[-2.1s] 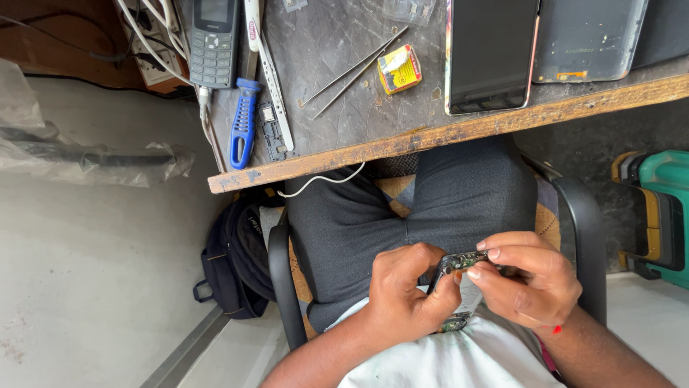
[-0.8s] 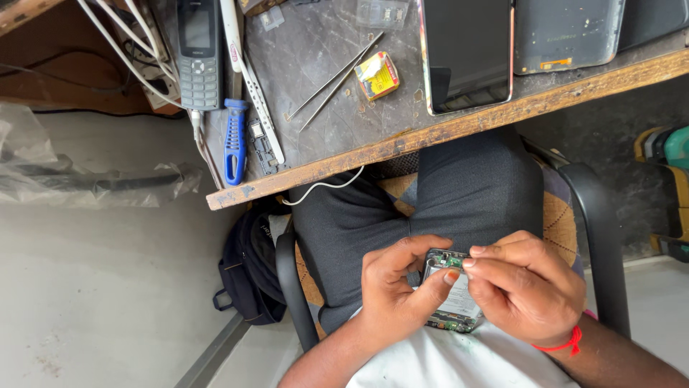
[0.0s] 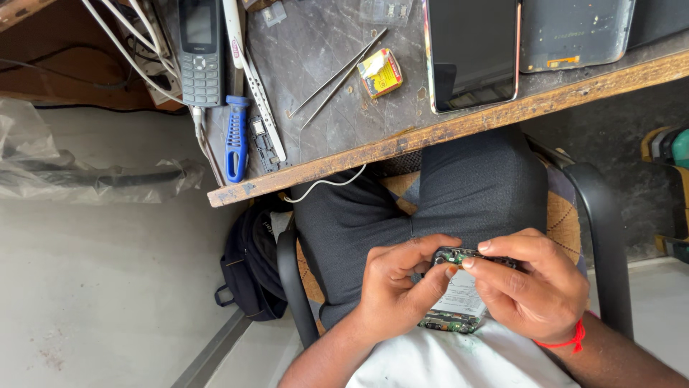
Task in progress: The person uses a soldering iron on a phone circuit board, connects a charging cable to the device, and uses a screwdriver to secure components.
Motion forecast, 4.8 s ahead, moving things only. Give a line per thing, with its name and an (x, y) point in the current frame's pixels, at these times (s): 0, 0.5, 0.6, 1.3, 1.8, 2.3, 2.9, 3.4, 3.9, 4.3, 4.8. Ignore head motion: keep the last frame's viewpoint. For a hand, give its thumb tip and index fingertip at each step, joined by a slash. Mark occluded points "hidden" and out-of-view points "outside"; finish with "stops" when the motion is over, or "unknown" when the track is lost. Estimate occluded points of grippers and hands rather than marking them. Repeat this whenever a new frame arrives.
right hand: (474, 265)/(472, 259) (476, 257)/(478, 255) (476, 257)/(474, 257) (481, 257)/(472, 259) (483, 257)/(473, 260) (485, 260)/(476, 265) (483, 263)/(510, 258) (479, 269)/(506, 268) (478, 267)/(503, 266) stops

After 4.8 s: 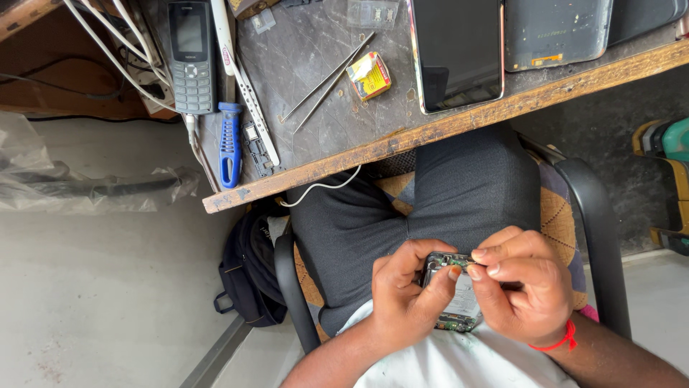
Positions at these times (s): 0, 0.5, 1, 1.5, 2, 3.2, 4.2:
left hand: (455, 268)/(449, 254) (435, 265)/(442, 223) (435, 266)/(449, 238) (432, 273)/(443, 255) (433, 267)/(444, 249) (442, 270)/(444, 250) (452, 264)/(448, 232)
right hand: (472, 265)/(497, 261) (464, 261)/(464, 232) (458, 260)/(463, 242) (454, 269)/(458, 251) (467, 266)/(460, 240) (460, 263)/(463, 245) (469, 250)/(477, 235)

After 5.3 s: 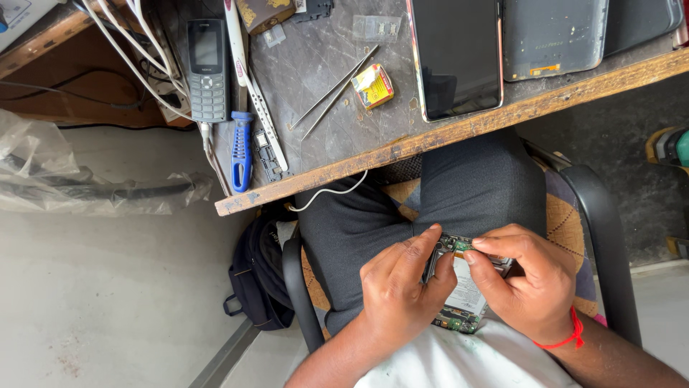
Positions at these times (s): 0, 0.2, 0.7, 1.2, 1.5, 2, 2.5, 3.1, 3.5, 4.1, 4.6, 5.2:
left hand: (448, 254)/(437, 228) (447, 257)/(438, 228) (445, 257)/(438, 232) (442, 257)/(437, 234) (440, 261)/(438, 237) (444, 259)/(436, 235) (443, 259)/(437, 238) (447, 264)/(437, 240) stops
right hand: (469, 249)/(483, 241) (468, 253)/(482, 245) (469, 254)/(482, 246) (467, 255)/(480, 246) (467, 256)/(480, 247) (466, 257)/(480, 248) (467, 257)/(481, 249) (468, 259)/(480, 252) stops

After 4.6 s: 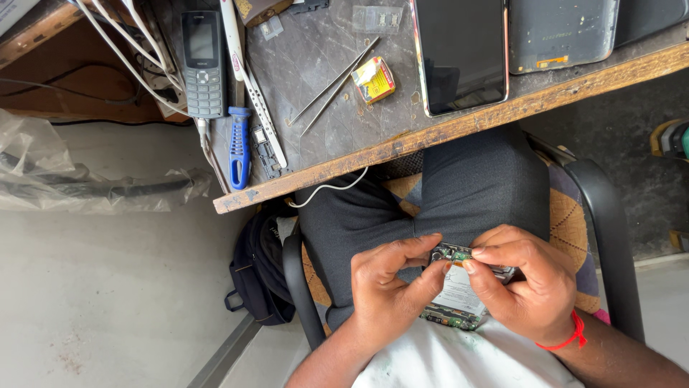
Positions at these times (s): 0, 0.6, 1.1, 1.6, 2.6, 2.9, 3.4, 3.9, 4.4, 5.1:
left hand: (446, 265)/(436, 241) (445, 266)/(437, 243) (446, 267)/(437, 243) (446, 266)/(436, 243) (430, 268)/(439, 245) (433, 270)/(437, 251) (434, 266)/(439, 249) (437, 270)/(442, 247) (443, 268)/(440, 252) (450, 262)/(432, 249)

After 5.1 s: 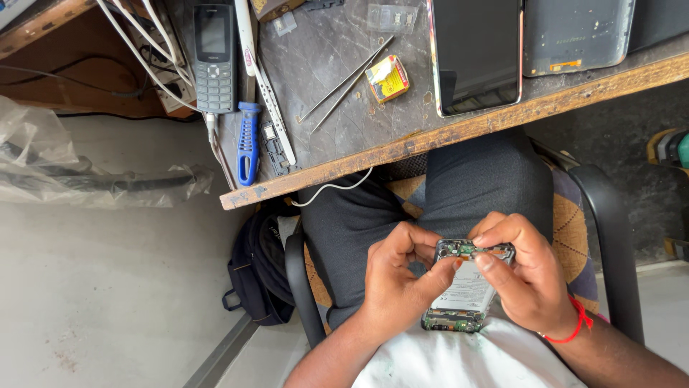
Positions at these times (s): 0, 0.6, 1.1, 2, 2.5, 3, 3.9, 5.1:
opened smartphone with exposed battery: (466, 287) (468, 284) (468, 285) (465, 289) (466, 285) (464, 285) (457, 289) (449, 275)
left hand: (457, 260)/(440, 248) (454, 253)/(439, 248) (452, 259)/(443, 248) (443, 258)/(440, 251) (440, 247)/(438, 246) (451, 250)/(450, 242) (446, 255)/(437, 262) (264, 162)/(246, 126)
right hand: (479, 255)/(481, 245) (477, 247)/(482, 242) (478, 250)/(488, 241) (477, 258)/(486, 250) (487, 250)/(485, 242) (467, 256)/(483, 242) (472, 236)/(470, 224) (450, 248)/(449, 212)

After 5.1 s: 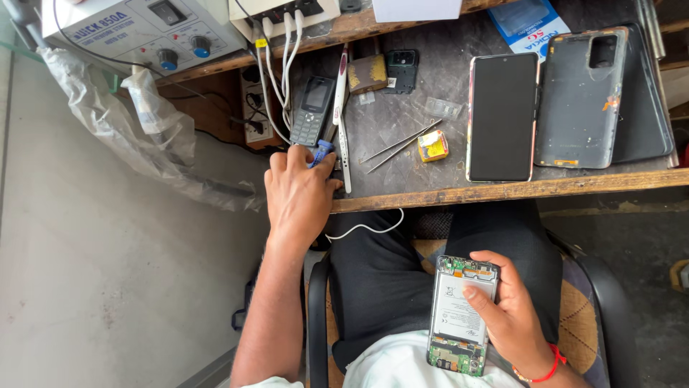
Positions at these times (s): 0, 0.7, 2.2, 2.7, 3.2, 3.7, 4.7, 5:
small black plastic speaker cover: (337, 181) (329, 185) (429, 294) (459, 275) (471, 275) (464, 283) stops
left hand: (337, 183)/(333, 155) (339, 193)/(331, 180) (423, 294)/(423, 275) (462, 284)/(463, 277) (465, 298)/(479, 278) (445, 289)/(442, 262) (447, 288)/(442, 268) (448, 287)/(443, 269)
right hand: (468, 290)/(472, 260) (473, 290)/(475, 260) (473, 292)/(472, 262) (480, 294)/(470, 258) (487, 291)/(469, 265) (485, 292)/(468, 268) (491, 303)/(469, 269) (486, 292)/(468, 269)

